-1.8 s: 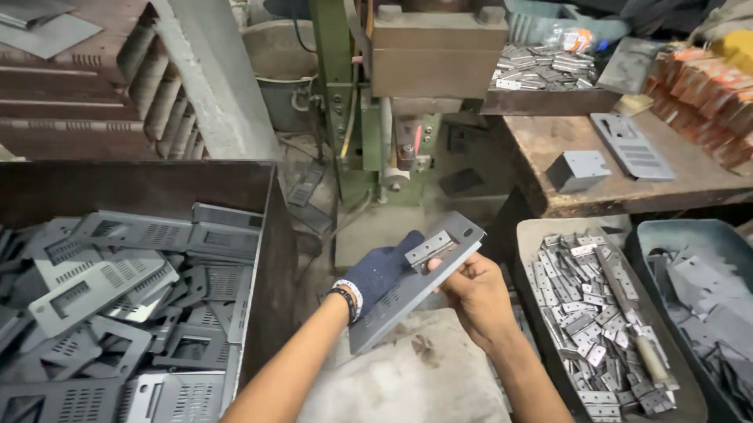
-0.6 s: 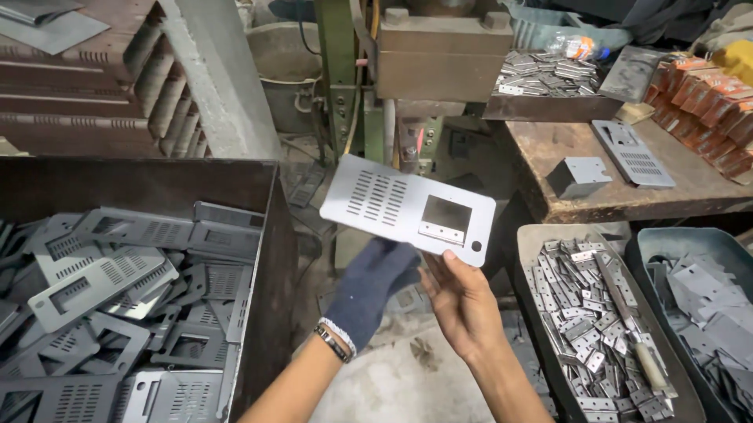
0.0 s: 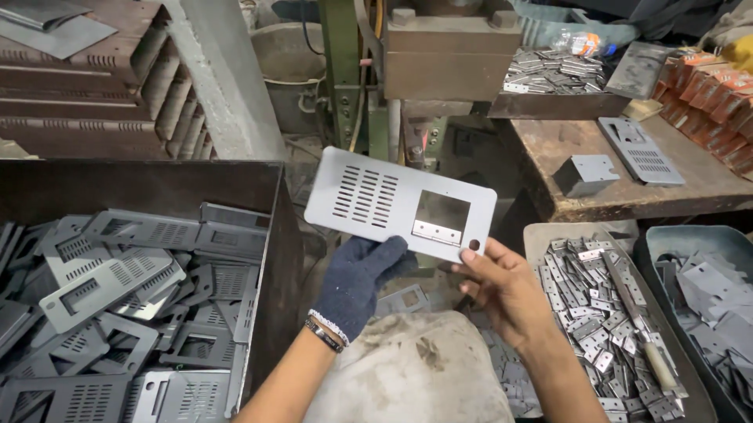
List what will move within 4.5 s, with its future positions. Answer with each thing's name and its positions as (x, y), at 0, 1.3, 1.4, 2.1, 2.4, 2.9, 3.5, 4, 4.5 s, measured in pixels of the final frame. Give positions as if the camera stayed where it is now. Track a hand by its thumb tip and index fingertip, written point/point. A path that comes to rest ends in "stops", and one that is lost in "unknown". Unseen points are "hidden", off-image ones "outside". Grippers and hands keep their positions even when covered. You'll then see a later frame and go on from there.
vented gray metal panel: (401, 206) (385, 161) (388, 140) (381, 122) (381, 125) (403, 124) (400, 125) (407, 120) (398, 123)
small metal hinge: (438, 233) (427, 179) (429, 163) (435, 140) (437, 137) (441, 133) (446, 136) (449, 136) (432, 135)
left hand: (394, 243)/(400, 232) (388, 197)/(384, 179) (387, 179)/(383, 160) (387, 144)/(384, 145) (359, 138)/(359, 138) (357, 133)/(355, 134) (359, 135)/(357, 137) (364, 138)/(361, 125) (349, 135)/(348, 141)
right hand: (469, 255)/(461, 242) (471, 194)/(470, 195) (472, 174)/(475, 178) (464, 145)/(469, 147) (466, 147)/(466, 150) (485, 146)/(487, 153) (488, 150)/(488, 152) (488, 157)/(485, 149) (476, 148)/(476, 151)

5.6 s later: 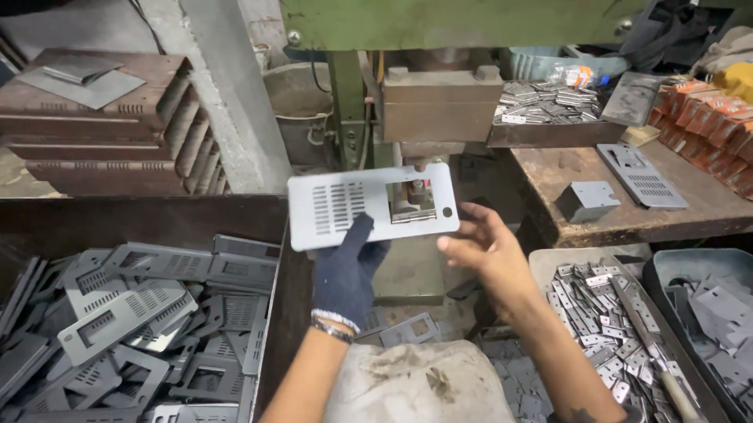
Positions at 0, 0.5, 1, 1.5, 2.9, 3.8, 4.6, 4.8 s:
vented gray metal panel: (374, 206) (394, 236) (409, 247) (390, 246) (391, 233) (383, 233) (375, 231) (382, 232)
small metal hinge: (413, 215) (430, 252) (448, 263) (430, 259) (431, 252) (422, 251) (416, 250) (422, 253)
flat file with wooden handle: (647, 343) (647, 343) (647, 343) (674, 342) (497, 325) hidden (665, 348) (641, 350)
left hand: (365, 222)/(353, 207) (379, 259)/(376, 246) (398, 268)/(394, 252) (382, 267)/(379, 254) (379, 259)/(374, 242) (375, 255)/(370, 240) (364, 249)/(359, 235) (368, 251)/(363, 234)
right hand: (446, 239)/(456, 209) (447, 239)/(458, 230) (595, 295)/(610, 293) (684, 383)/(705, 392) (532, 358)/(535, 321) (601, 356)/(606, 318) (677, 389)/(687, 376) (610, 361)/(621, 340)

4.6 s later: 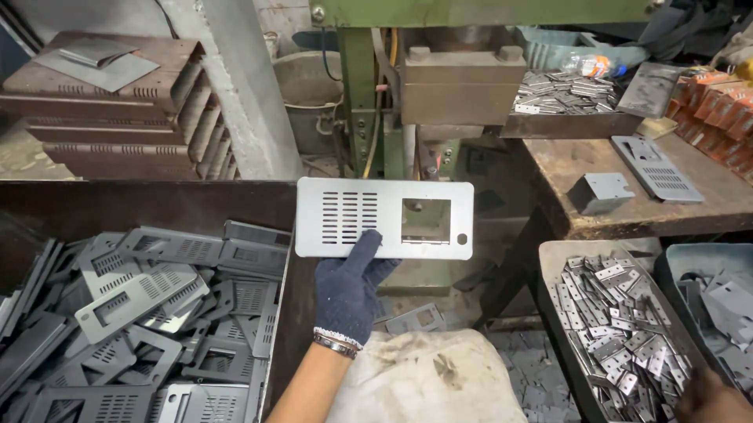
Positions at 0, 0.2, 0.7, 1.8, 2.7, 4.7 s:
vented gray metal panel: (385, 219) (391, 220) (396, 223) (406, 153) (385, 151) hidden
small metal hinge: (425, 239) (431, 241) (437, 241) (443, 158) (418, 156) hidden
small bent metal cover plate: (601, 193) (601, 193) (601, 193) (601, 193) (601, 193) (540, 181)
left hand: (374, 236)/(368, 223) (377, 239)/(372, 222) (379, 240)/(376, 225) (389, 158)/(380, 153) (347, 160)/(343, 153) unknown
right hand: (685, 385)/(696, 372) (618, 355)/(630, 333) (481, 241)/(467, 235) (482, 153)/(478, 154) (468, 160)/(466, 158) (546, 204)/(575, 177)

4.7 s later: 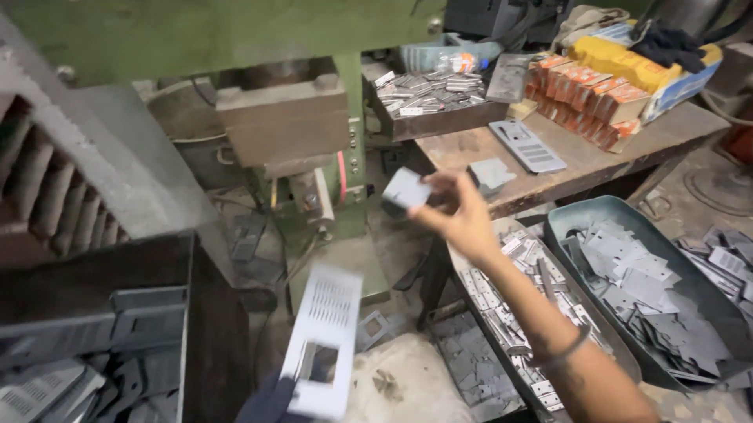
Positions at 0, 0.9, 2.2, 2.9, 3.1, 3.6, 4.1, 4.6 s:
vented gray metal panel: hidden (370, 285) (363, 266) (368, 259) (368, 259) (367, 258) (359, 240) (320, 204)
small metal hinge: hidden (343, 305) (335, 290) (340, 285) (341, 284) (338, 282) (329, 257) (292, 206)
small bent metal cover plate: (406, 192) (365, 319) (355, 301) (358, 299) (359, 298) (357, 296) (349, 273) (315, 215)
right hand: (415, 212)/(436, 180) (391, 293)/(385, 283) (384, 277)/(380, 272) (391, 274)/(382, 265) (392, 273)/(384, 266) (390, 271)/(383, 262) (383, 245)/(377, 238) (345, 184)/(341, 185)

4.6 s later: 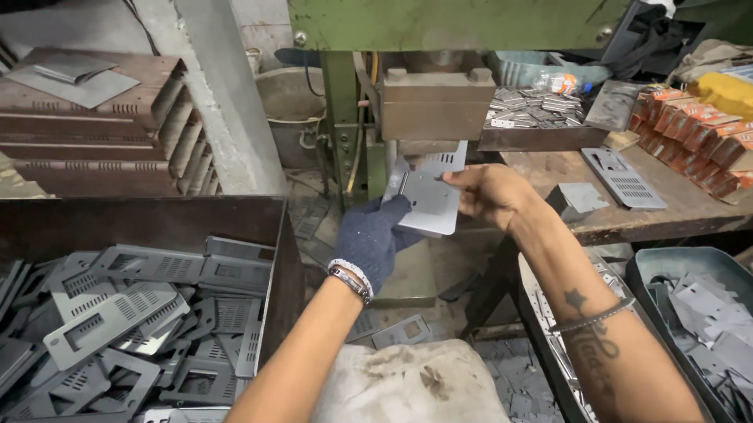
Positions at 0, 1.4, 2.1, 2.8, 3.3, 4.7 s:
left hand: (402, 201)/(411, 197) (405, 202)/(412, 199) (408, 213)/(407, 187) (408, 212)/(405, 187) (407, 213)/(405, 186) (409, 206)/(399, 178)
right hand: (451, 174)/(446, 175) (449, 176)/(445, 176) (451, 164)/(442, 166) (450, 164)/(447, 166) (450, 164)/(447, 166) (462, 160)/(451, 158)

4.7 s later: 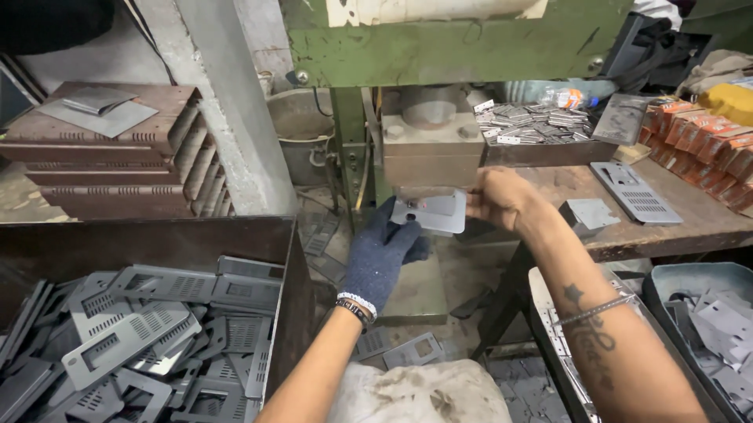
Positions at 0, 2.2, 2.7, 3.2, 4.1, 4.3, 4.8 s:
vented gray metal panel: hidden (263, 342) (136, 211) (388, 293) (393, 284) (391, 281) (393, 274)
left hand: (411, 227)/(401, 200) (249, 361)/(244, 358) (128, 267)/(111, 268) (330, 275)/(336, 272) (383, 309)/(389, 295) (385, 308)/(389, 290) (389, 305)/(389, 288)

